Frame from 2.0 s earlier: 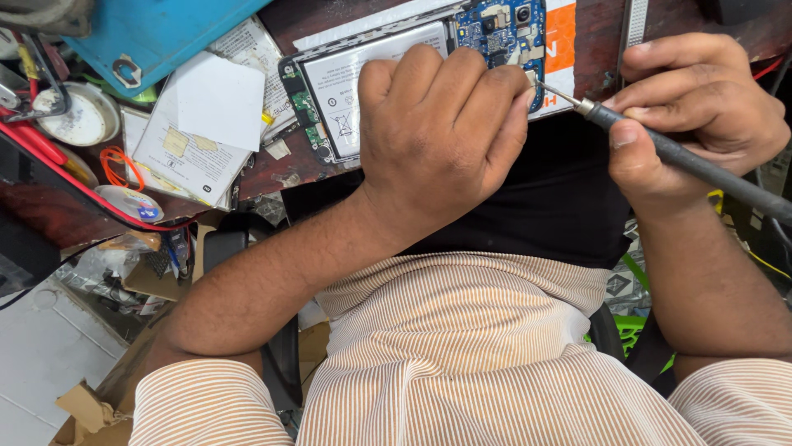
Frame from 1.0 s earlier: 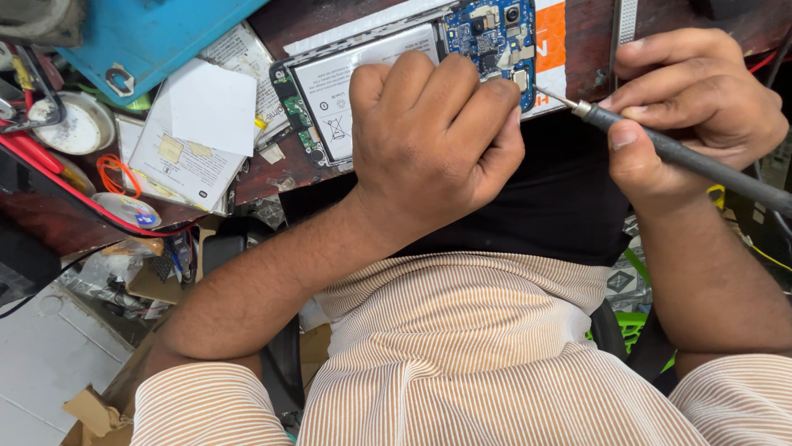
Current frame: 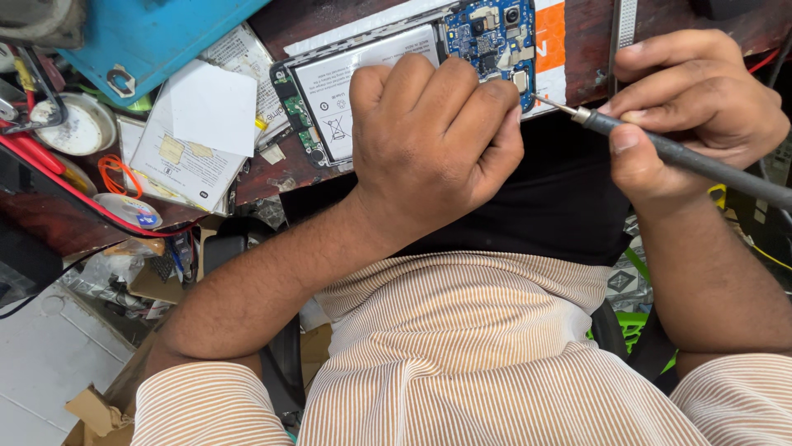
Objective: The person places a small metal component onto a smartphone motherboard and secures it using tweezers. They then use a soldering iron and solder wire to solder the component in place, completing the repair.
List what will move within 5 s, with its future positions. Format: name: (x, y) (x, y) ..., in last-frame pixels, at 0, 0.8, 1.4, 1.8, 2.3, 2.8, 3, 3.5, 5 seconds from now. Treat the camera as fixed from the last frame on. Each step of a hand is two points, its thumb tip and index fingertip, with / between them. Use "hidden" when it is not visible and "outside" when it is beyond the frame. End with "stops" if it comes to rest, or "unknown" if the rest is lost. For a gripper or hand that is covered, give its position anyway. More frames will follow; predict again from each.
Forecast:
soldering iron with dark grey handle: (687, 157) (705, 155) (705, 155) (700, 155) (694, 152) (695, 150) (695, 152) (680, 156) (660, 172)
left hand: (509, 104)/(504, 95) (504, 104)/(497, 97) (508, 110)/(493, 110) (520, 89)/(509, 83) (514, 90)/(507, 86) (510, 80)/(503, 85) (510, 75)/(502, 80) (509, 73)/(502, 78) (505, 67)/(506, 70)
right hand: (609, 120)/(638, 120) (630, 105)/(657, 115) (627, 107)/(653, 118) (622, 106)/(649, 114) (624, 106)/(651, 114) (633, 109)/(661, 108) (631, 112)/(659, 109) (612, 115)/(646, 114) (584, 127)/(612, 118)

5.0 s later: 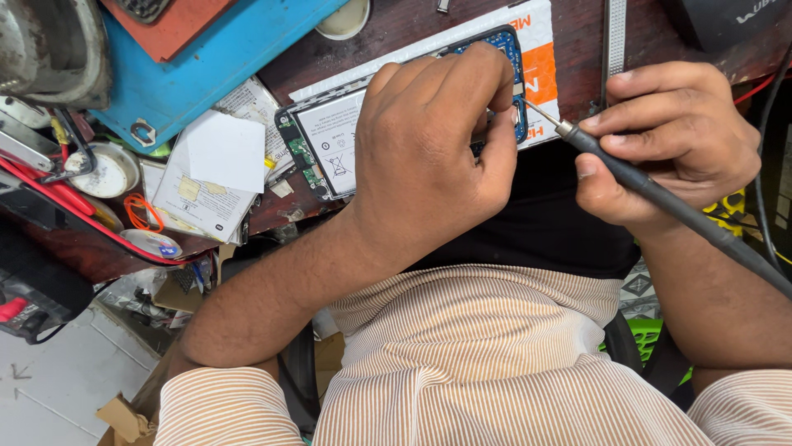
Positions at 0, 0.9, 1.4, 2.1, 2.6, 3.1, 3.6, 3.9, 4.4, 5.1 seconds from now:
soldering iron with dark grey handle: (660, 195) (658, 196) (658, 198) (644, 199) (641, 200) (644, 197) (659, 177) (670, 178) (672, 182) (679, 169)
left hand: (498, 105)/(498, 112) (498, 107)/(495, 109) (503, 103)/(498, 113) (501, 101)/(498, 112) (499, 99)/(498, 109) (497, 100)/(495, 114) (497, 105)/(494, 101) (497, 108)/(493, 109) (499, 117)/(489, 125) outside
right hand: (583, 151)/(610, 142) (582, 153)/(610, 142) (584, 154)/(610, 143) (573, 160)/(605, 150) (575, 163)/(606, 154) (584, 160)/(613, 152) (599, 142)/(636, 131) (606, 129)/(650, 122) (611, 118)/(646, 119) (618, 113)/(654, 111)

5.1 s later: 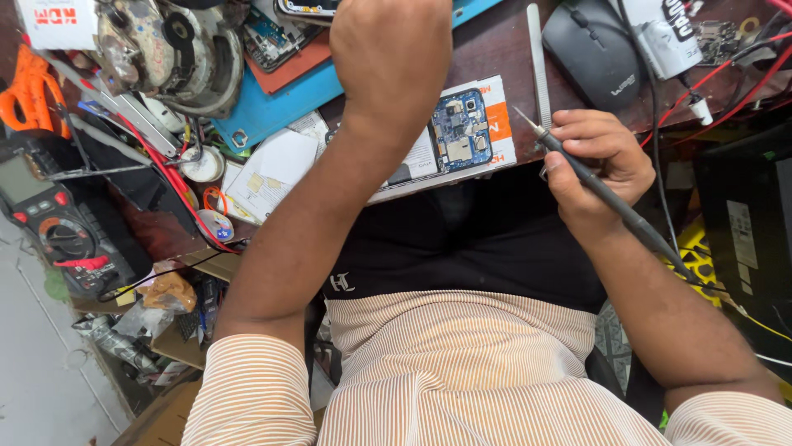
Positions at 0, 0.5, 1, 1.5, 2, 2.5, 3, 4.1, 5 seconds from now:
soldering iron with dark grey handle: (596, 186) (607, 186) (619, 178) (627, 163) (606, 173) (604, 181) (597, 187) (645, 168) (649, 168)
blue spool of solder wire: hidden (488, 46) (479, 106) (497, 134) (521, 166) (525, 183) (522, 186) (483, 142) (485, 139)
left hand: outside/(425, 17) (474, 85)/(470, 71) (483, 137)/(454, 134) (484, 160)/(509, 106) (495, 185)/(507, 161) (529, 202)/(548, 156) (508, 201)/(549, 170) (504, 166)/(487, 126) (506, 162)/(491, 121)
right hand: (552, 149)/(573, 146) (558, 149)/(580, 145) (572, 145)/(592, 138) (601, 146)/(603, 121) (537, 190)/(577, 163) (533, 198)/(583, 183) (544, 177)/(579, 189) (608, 152)/(585, 135) (613, 151)/(590, 139)

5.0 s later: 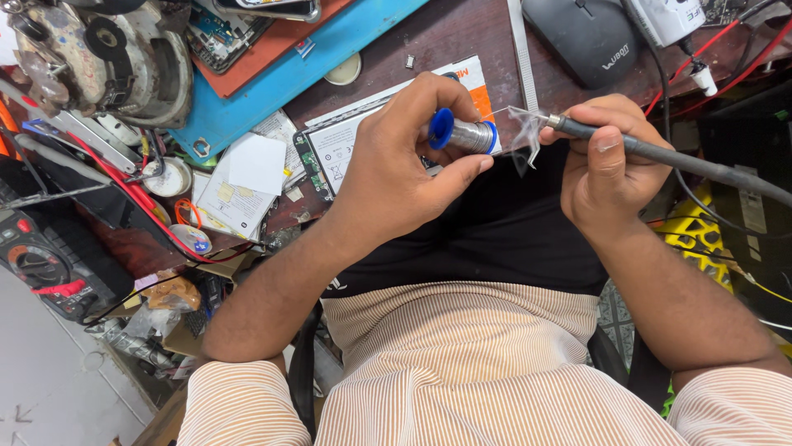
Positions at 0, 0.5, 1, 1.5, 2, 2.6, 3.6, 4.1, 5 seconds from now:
soldering iron with dark grey handle: (646, 150) (650, 148) (634, 147) (637, 154) (599, 171) (585, 189) (580, 186) (575, 189) (579, 183)
blue spool of solder wire: (465, 134) (438, 104) (441, 68) (444, 36) stops
left hand: (489, 157)/(469, 115) (462, 125)/(446, 81) (444, 28)/outside (474, 145)/(457, 133) (465, 157)/(452, 126) (454, 152)/(451, 125) (455, 152)/(452, 124) (457, 152)/(452, 124) (449, 151)/(443, 135)
right hand: (607, 134)/(581, 121) (606, 128)/(586, 109) (592, 114)/(587, 92) (596, 121)/(598, 89) (549, 136)/(558, 116) (513, 159)/(526, 140) (510, 160)/(522, 142) (506, 161)/(520, 145) (513, 160)/(528, 142)

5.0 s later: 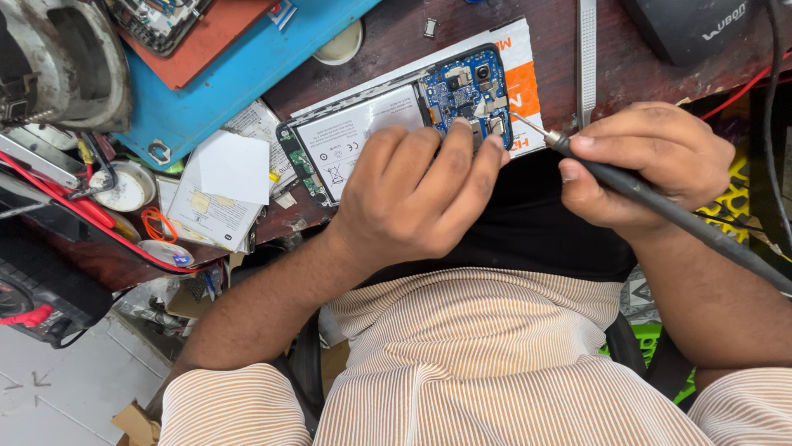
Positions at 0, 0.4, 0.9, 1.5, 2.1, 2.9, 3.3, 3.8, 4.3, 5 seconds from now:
soldering iron with dark grey handle: (646, 193) (663, 184) outside outside outside (710, 201) (675, 195) (667, 199) stops
curved metal tweezers: (588, 47) (588, 47) (588, 47) (517, 301) (465, 336) (410, 270) (419, 226) (405, 211) stops
left hand: (486, 154)/(480, 133) (489, 156)/(476, 150) (577, 150)/(610, 113) (521, 318)/(527, 298) (448, 334)/(494, 320) (476, 249)/(461, 221) (481, 187)/(467, 173) (466, 172)/(461, 158) stops
right hand: (560, 157)/(582, 137) (585, 156)/(607, 132) (762, 162)/outside (788, 179)/outside (749, 171)/(779, 138) (626, 152)/(642, 137) (592, 146)/(615, 131) (579, 153)/(601, 134) stops

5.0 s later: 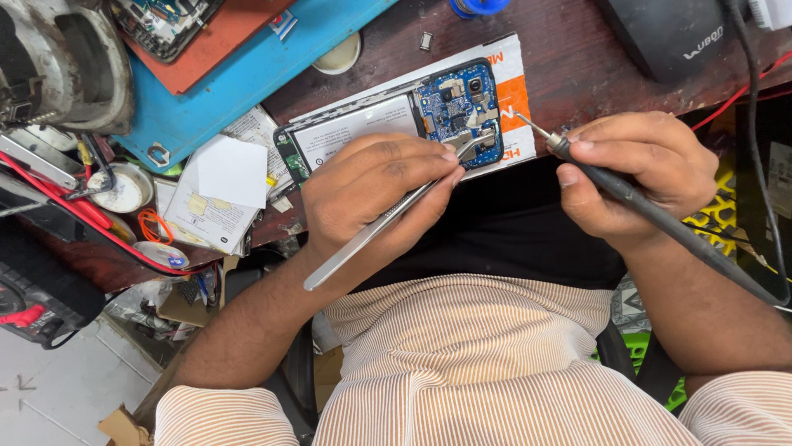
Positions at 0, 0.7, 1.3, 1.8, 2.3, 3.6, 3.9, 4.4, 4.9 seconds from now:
soldering iron with dark grey handle: (643, 206) (636, 208) (635, 209) (635, 209) (633, 211) (626, 210) stops
right hand: (562, 159)/(581, 142) (553, 171)/(571, 150) (550, 167)/(570, 148) (551, 167)/(572, 148) (549, 171)/(571, 153) (548, 176)/(566, 154) stops

